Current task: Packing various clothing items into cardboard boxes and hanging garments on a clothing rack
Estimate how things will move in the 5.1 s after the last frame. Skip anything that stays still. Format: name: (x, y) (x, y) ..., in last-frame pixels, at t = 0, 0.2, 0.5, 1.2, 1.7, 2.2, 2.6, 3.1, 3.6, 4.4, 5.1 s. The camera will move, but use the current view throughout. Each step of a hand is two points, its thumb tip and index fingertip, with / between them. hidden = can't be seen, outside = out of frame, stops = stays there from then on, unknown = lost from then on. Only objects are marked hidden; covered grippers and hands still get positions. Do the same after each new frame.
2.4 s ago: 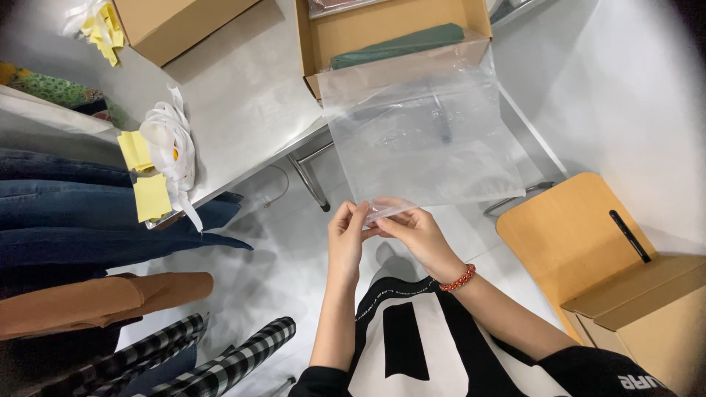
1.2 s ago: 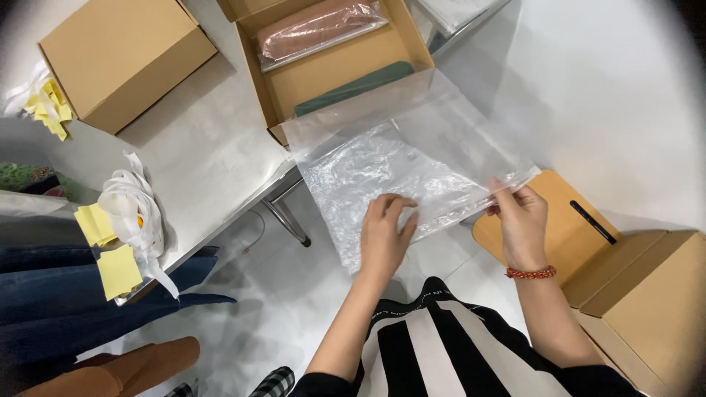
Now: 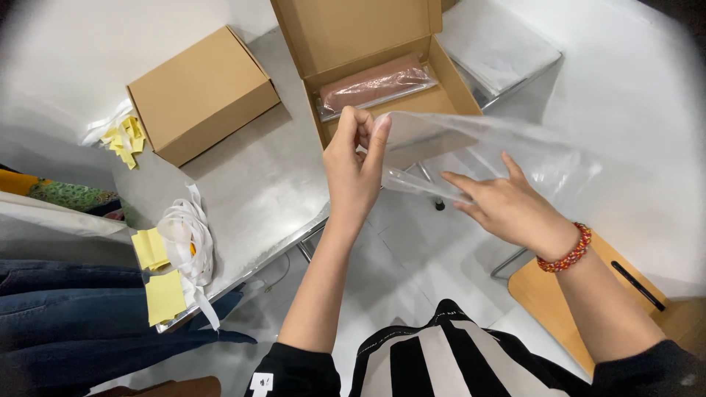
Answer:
clear plastic zip bag: (485, 154) (478, 173) (481, 188) (445, 107) (452, 150) (460, 87) (443, 85) (373, 81) (373, 69) (342, 71) hidden
dark green shirt: (411, 138) (411, 138) (410, 114) (406, 71) (376, 136) (385, 64) (386, 66) (425, 57) outside (295, 175) (292, 396)
left hand: (384, 118)/(373, 135) (385, 130)/(374, 146) (400, 147)/(388, 160) (408, 91)/(389, 80) (361, 66)/(359, 68) (366, 69)/(360, 77) (332, 59)/(329, 67) (238, 86)/(243, 99) (273, 107)/(258, 101) (280, 171)/(262, 164) outside
right hand: (459, 209)/(446, 176) (464, 216)/(447, 197) (403, 164)/(405, 155) (387, 112)/(382, 111) (400, 120)/(387, 109) (390, 44)/(380, 44) (423, 53)/(393, 27) (456, 36)/(434, 28) outside (326, 183)/(306, 184) (258, 370)/(247, 375)

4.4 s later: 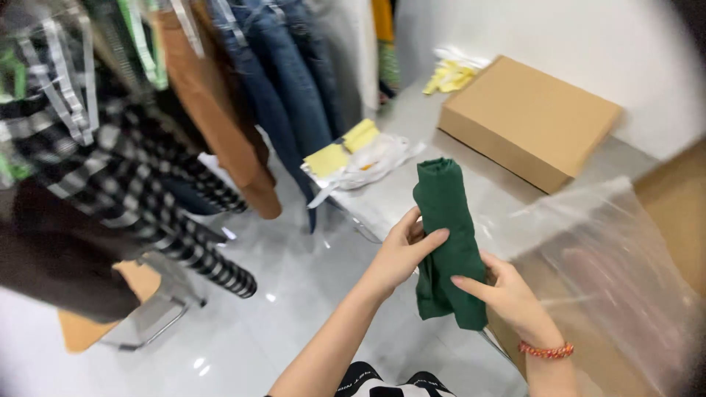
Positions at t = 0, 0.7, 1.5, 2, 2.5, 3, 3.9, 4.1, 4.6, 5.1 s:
dark green shirt: (450, 245) (262, 289) (216, 304) (259, 302) (230, 283) (229, 276) (218, 271) (207, 266) (193, 233) (153, 186)
left hand: (445, 231)/(449, 210) (233, 248)/(240, 247) (198, 295)/(218, 295) (259, 293)/(263, 293) (216, 261)/(217, 251) (208, 291)/(211, 256) (193, 276)/(198, 273) (151, 253)/(166, 251) (145, 223)/(137, 226) (143, 131)/(158, 133)
right hand: (454, 278)/(448, 254) (276, 255)/(275, 245) (211, 260)/(194, 284) (260, 254)/(252, 263) (217, 270)/(232, 241) (251, 264)/(247, 252) (247, 253)/(246, 238) (267, 243)/(262, 229) (240, 174)/(237, 166) (182, 100)/(190, 66)

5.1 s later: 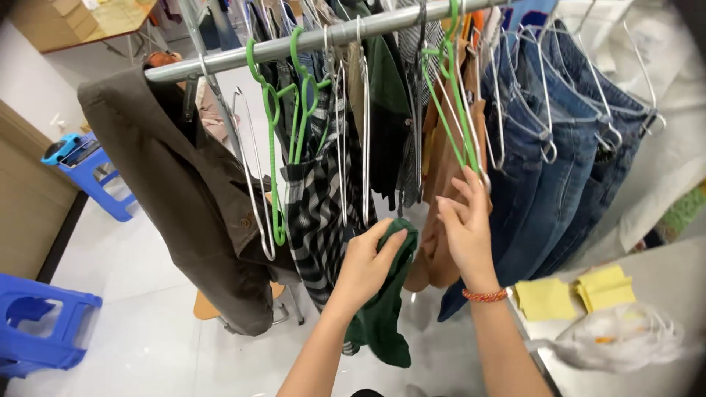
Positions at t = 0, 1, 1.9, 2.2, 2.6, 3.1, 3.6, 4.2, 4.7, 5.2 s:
dark green shirt: (386, 298) (434, 246) (418, 271) (413, 304) (435, 361) outside outside outside outside outside
green plastic hanger: (455, 94) (442, 82) (414, 83) (476, 105) (524, 270) (495, 365) (523, 367) (547, 372) (445, 343) (457, 354)
left hand: (401, 232)/(411, 236) (446, 187)/(454, 189) (429, 213)/(439, 216) (427, 246)/(437, 248) (468, 304)/(470, 297) (445, 358)/(442, 360) (412, 364)/(406, 367) (405, 373)/(405, 375) (340, 351)/(340, 351) (313, 348)/(312, 355)
right hand: (444, 202)/(467, 168) (484, 149)/(500, 117) (450, 149)/(444, 137) (499, 186)/(500, 171) (526, 388)/(524, 365) outside/(539, 387) outside (585, 383)/outside (508, 339)/(506, 355) (521, 347)/(530, 374)

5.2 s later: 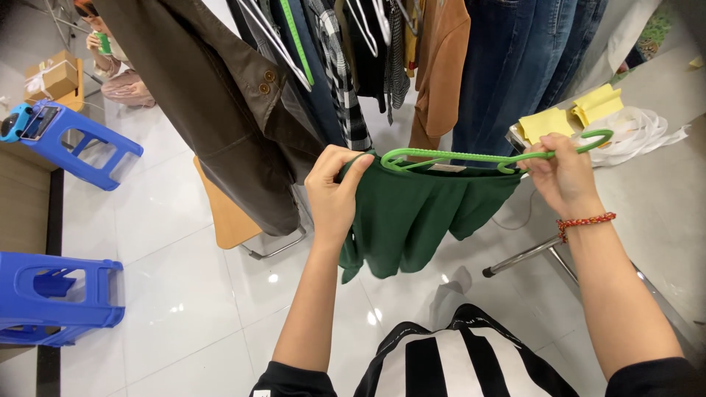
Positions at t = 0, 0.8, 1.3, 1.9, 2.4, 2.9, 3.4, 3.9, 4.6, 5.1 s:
dark green shirt: (425, 210) (450, 219) (475, 222) (458, 212) (460, 214) (455, 237) (417, 227) (478, 237) (519, 181) (484, 50)
green plastic hanger: (485, 162) (509, 173) (471, 168) (496, 160) (492, 165) (460, 188) (400, 168) (464, 160) (516, 44) outside
left hand: (369, 155)/(369, 163) (385, 163)/(386, 169) (377, 175)/(380, 168) (324, 161)/(335, 158) (373, 177)/(379, 174) (421, 198)/(412, 195) (365, 179)/(353, 186) (425, 162)/(419, 166) (420, 110)/(428, 107) (433, 28)/(439, 19)
right hand: (540, 140)/(550, 158) (552, 141)/(571, 167) (486, 151)/(475, 155) (529, 127)/(507, 135) (522, 133)/(501, 142) (475, 168)/(465, 158) (531, 214)/(533, 202) (555, 223)/(537, 225) (574, 148)/(560, 121) outside

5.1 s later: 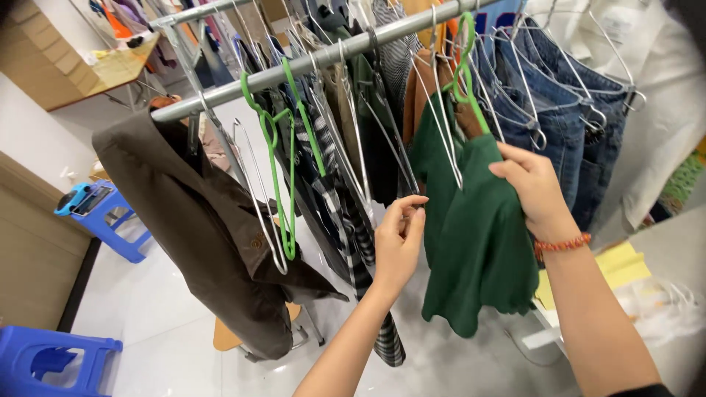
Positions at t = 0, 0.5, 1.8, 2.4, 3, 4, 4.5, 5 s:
dark green shirt: (474, 226) (439, 159) hidden hidden hidden hidden hidden hidden
green plastic hanger: (463, 88) (437, 67) hidden hidden hidden hidden hidden hidden
left hand: (418, 211)/(424, 202) (429, 205)/(436, 198) (448, 326)/(456, 319) outside outside outside outside outside
right hand: (492, 170)/(486, 145) (449, 142)/(442, 126) (505, 371)/(500, 355) outside outside outside unknown

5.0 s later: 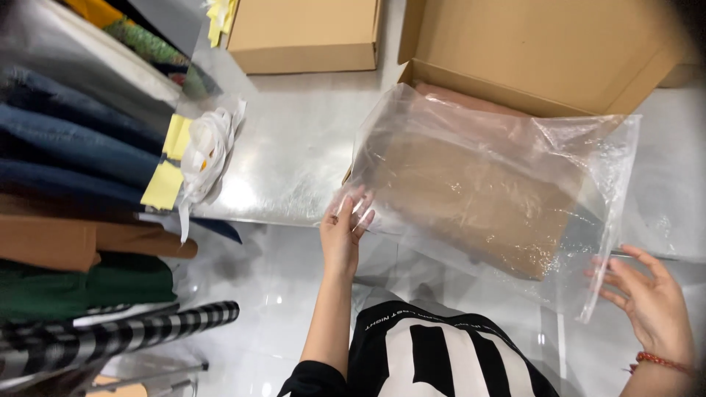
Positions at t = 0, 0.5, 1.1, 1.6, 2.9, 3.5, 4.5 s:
clear plastic zip bag: (485, 187) (465, 190) (434, 200) (419, 207) (420, 221) (413, 190) (446, 169)
left hand: (350, 199)/(352, 190) (299, 216)/(315, 204) (304, 250)/(313, 243) (295, 267)/(311, 253) (267, 153)/(271, 154) (252, 160)/(258, 164) (409, 112)/(397, 114)
right hand: (614, 260)/(619, 250) (592, 219)/(629, 190) (342, 102)/(350, 113) (335, 103)/(340, 109) (457, 151)/(463, 147) (515, 78)/(525, 84) (566, 89)/(589, 52)

